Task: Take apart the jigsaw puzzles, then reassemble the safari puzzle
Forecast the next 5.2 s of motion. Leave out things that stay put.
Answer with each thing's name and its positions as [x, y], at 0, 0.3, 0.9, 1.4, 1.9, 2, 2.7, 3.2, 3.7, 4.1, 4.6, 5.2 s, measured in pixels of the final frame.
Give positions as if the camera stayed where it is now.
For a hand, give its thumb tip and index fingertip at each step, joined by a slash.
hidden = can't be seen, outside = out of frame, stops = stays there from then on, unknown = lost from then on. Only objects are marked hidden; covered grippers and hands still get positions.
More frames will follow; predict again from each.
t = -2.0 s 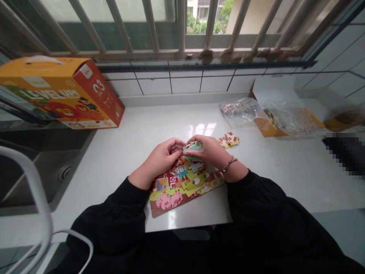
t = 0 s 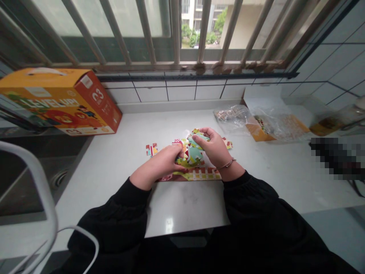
stack of jigsaw pieces: [194, 149] [197, 145] [188, 145] [187, 145] [194, 144] [194, 144] [191, 147] [187, 148] [183, 149] [183, 151] [179, 151] [179, 150]
left hand: [185, 169]/[181, 160] [182, 156]/[180, 151] [180, 146]/[178, 145] [177, 143]/[175, 142] [176, 145]/[175, 142] [179, 151]/[176, 145] [173, 153]/[178, 152] [186, 154]/[183, 144] [184, 158]/[185, 145] [181, 158]/[185, 145] [180, 157]/[185, 148] [176, 155]/[185, 145]
right hand: [192, 136]/[197, 133] [197, 130]/[198, 129] [186, 150]/[189, 141] [186, 148]/[189, 142] [188, 144]/[192, 139] [188, 144]/[192, 139] [186, 147]/[187, 143] [181, 157]/[184, 141] [178, 154]/[178, 142] [192, 156]/[192, 152] [189, 161]/[189, 146] [193, 166]/[193, 157]

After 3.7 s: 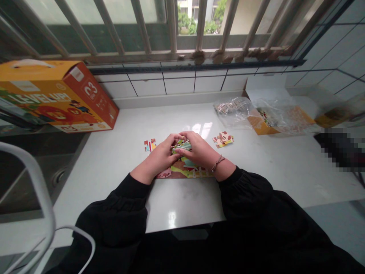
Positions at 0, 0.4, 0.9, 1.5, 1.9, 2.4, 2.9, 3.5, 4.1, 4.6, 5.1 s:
stack of jigsaw pieces: [182, 145] [183, 146] [178, 147] [178, 145] [182, 148] [168, 136] [139, 133] [138, 129] [154, 130] [159, 134] [162, 136]
farm jigsaw puzzle section: [181, 169] [181, 169] [181, 169] [181, 169] [181, 169] [181, 169] [158, 163] [151, 147] [174, 156] stops
left hand: [184, 153]/[184, 141] [181, 154]/[185, 140] [179, 153]/[185, 144] [176, 151]/[184, 140] [186, 154]/[188, 146] [173, 141]/[170, 135] [146, 134]/[140, 131] [144, 127]/[139, 126] [160, 127]/[156, 127] [167, 136]/[162, 132] [170, 139]/[165, 132]
right hand: [177, 150]/[177, 137] [192, 151]/[192, 147] [189, 157]/[188, 141] [193, 161]/[193, 153] [188, 150]/[188, 141] [220, 175]/[229, 173] [209, 169]/[217, 165] [191, 139]/[197, 133] [189, 140]/[193, 139] [188, 159]/[188, 148] [181, 156]/[187, 149]

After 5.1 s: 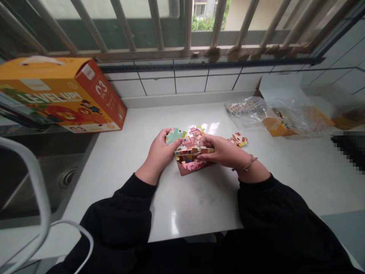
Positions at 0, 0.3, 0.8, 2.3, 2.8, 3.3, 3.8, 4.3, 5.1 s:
stack of jigsaw pieces: [175, 136] [184, 144] [186, 144] [183, 143] [182, 142] [177, 140] [186, 147] [191, 146] [197, 144]
red striped jigsaw piece: [163, 147] [163, 147] [163, 147] hidden hidden hidden hidden hidden [174, 138]
left hand: [183, 140]/[177, 132] [186, 153]/[189, 139] [191, 159]/[193, 135] [190, 151]/[188, 138] [189, 149]/[186, 138] [186, 146]/[183, 137] [189, 158]/[190, 140] [188, 158]/[191, 138] [180, 144]/[174, 136]
right hand: [197, 158]/[202, 151] [201, 147]/[203, 142] [197, 148]/[202, 143] [203, 143]/[203, 140] [201, 143]/[202, 140] [203, 137]/[204, 134] [194, 150]/[195, 144] [192, 155]/[193, 138] [193, 155]/[193, 144]

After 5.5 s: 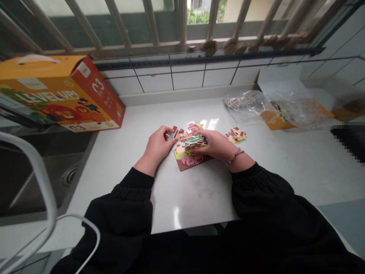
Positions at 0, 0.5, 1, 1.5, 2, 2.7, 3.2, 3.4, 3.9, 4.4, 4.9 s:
stack of jigsaw pieces: [194, 141] [195, 135] [220, 119] [220, 122] [219, 122] [220, 122] [230, 111] [227, 112] [223, 118] [219, 121] [219, 122]
farm jigsaw puzzle section: [191, 156] [191, 156] [203, 146] [190, 147] [186, 147] [185, 145] [185, 144] [185, 144] [186, 145] [196, 151] [196, 151]
left hand: [176, 139]/[172, 134] [183, 140]/[184, 136] [196, 171]/[196, 146] [179, 161]/[176, 151] [172, 161]/[164, 142] [175, 147]/[168, 144] unknown
right hand: [192, 152]/[192, 142] [189, 147]/[196, 130] [214, 115]/[217, 117] [213, 118]/[218, 119] [211, 119]/[215, 119] [212, 118]/[218, 118] [230, 107]/[228, 108] [227, 108]/[226, 109] [219, 113]/[220, 113] [217, 115]/[218, 117] [213, 117]/[215, 118]

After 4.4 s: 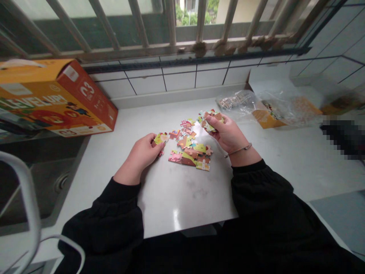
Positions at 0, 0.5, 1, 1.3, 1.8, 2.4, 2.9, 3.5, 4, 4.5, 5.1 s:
stack of jigsaw pieces: [212, 122] [211, 123] [236, 105] [311, 105] [305, 114] [296, 106] [295, 107] [288, 103] [283, 103] [280, 103] [190, 153]
clear plastic bag: [287, 108] [287, 108] [287, 108] [287, 108] [288, 96] [279, 89] [279, 90] [277, 88] [277, 88] [275, 87] [155, 123]
left hand: [171, 144]/[165, 144] [175, 147]/[172, 139] [167, 142]/[164, 138] [170, 146]/[168, 144] [168, 145]/[167, 144] [168, 146]/[167, 145] [168, 146]/[167, 145] [168, 146]/[167, 145] [168, 147]/[167, 145] [168, 144]/[167, 143] [161, 138]/[161, 132]
right hand: [208, 116]/[211, 117] [205, 118]/[208, 119] [237, 99]/[236, 102] [320, 97]/[316, 102] [317, 109]/[309, 112] [316, 99]/[300, 101] [311, 100]/[295, 98] [301, 93]/[290, 94] [297, 92]/[289, 96] [290, 91]/[288, 94] [184, 172]/[179, 150]

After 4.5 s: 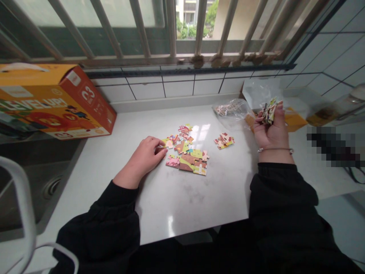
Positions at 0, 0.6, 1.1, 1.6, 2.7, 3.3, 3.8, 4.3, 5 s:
stack of jigsaw pieces: [269, 113] [187, 157] [189, 152] [190, 148] [192, 143] [187, 141] [186, 144] [173, 155] [158, 144]
clear plastic bag: [265, 99] [153, 128] [147, 127] [145, 126] [160, 132] [183, 134] [191, 143] [192, 151] [170, 140]
left hand: [166, 149]/[164, 148] [159, 142]/[159, 137] [146, 135]/[138, 128] [159, 145]/[153, 145] [156, 140]/[156, 141] [191, 163]/[194, 163] unknown
right hand: [277, 103]/[276, 105] [181, 176]/[176, 154] unknown

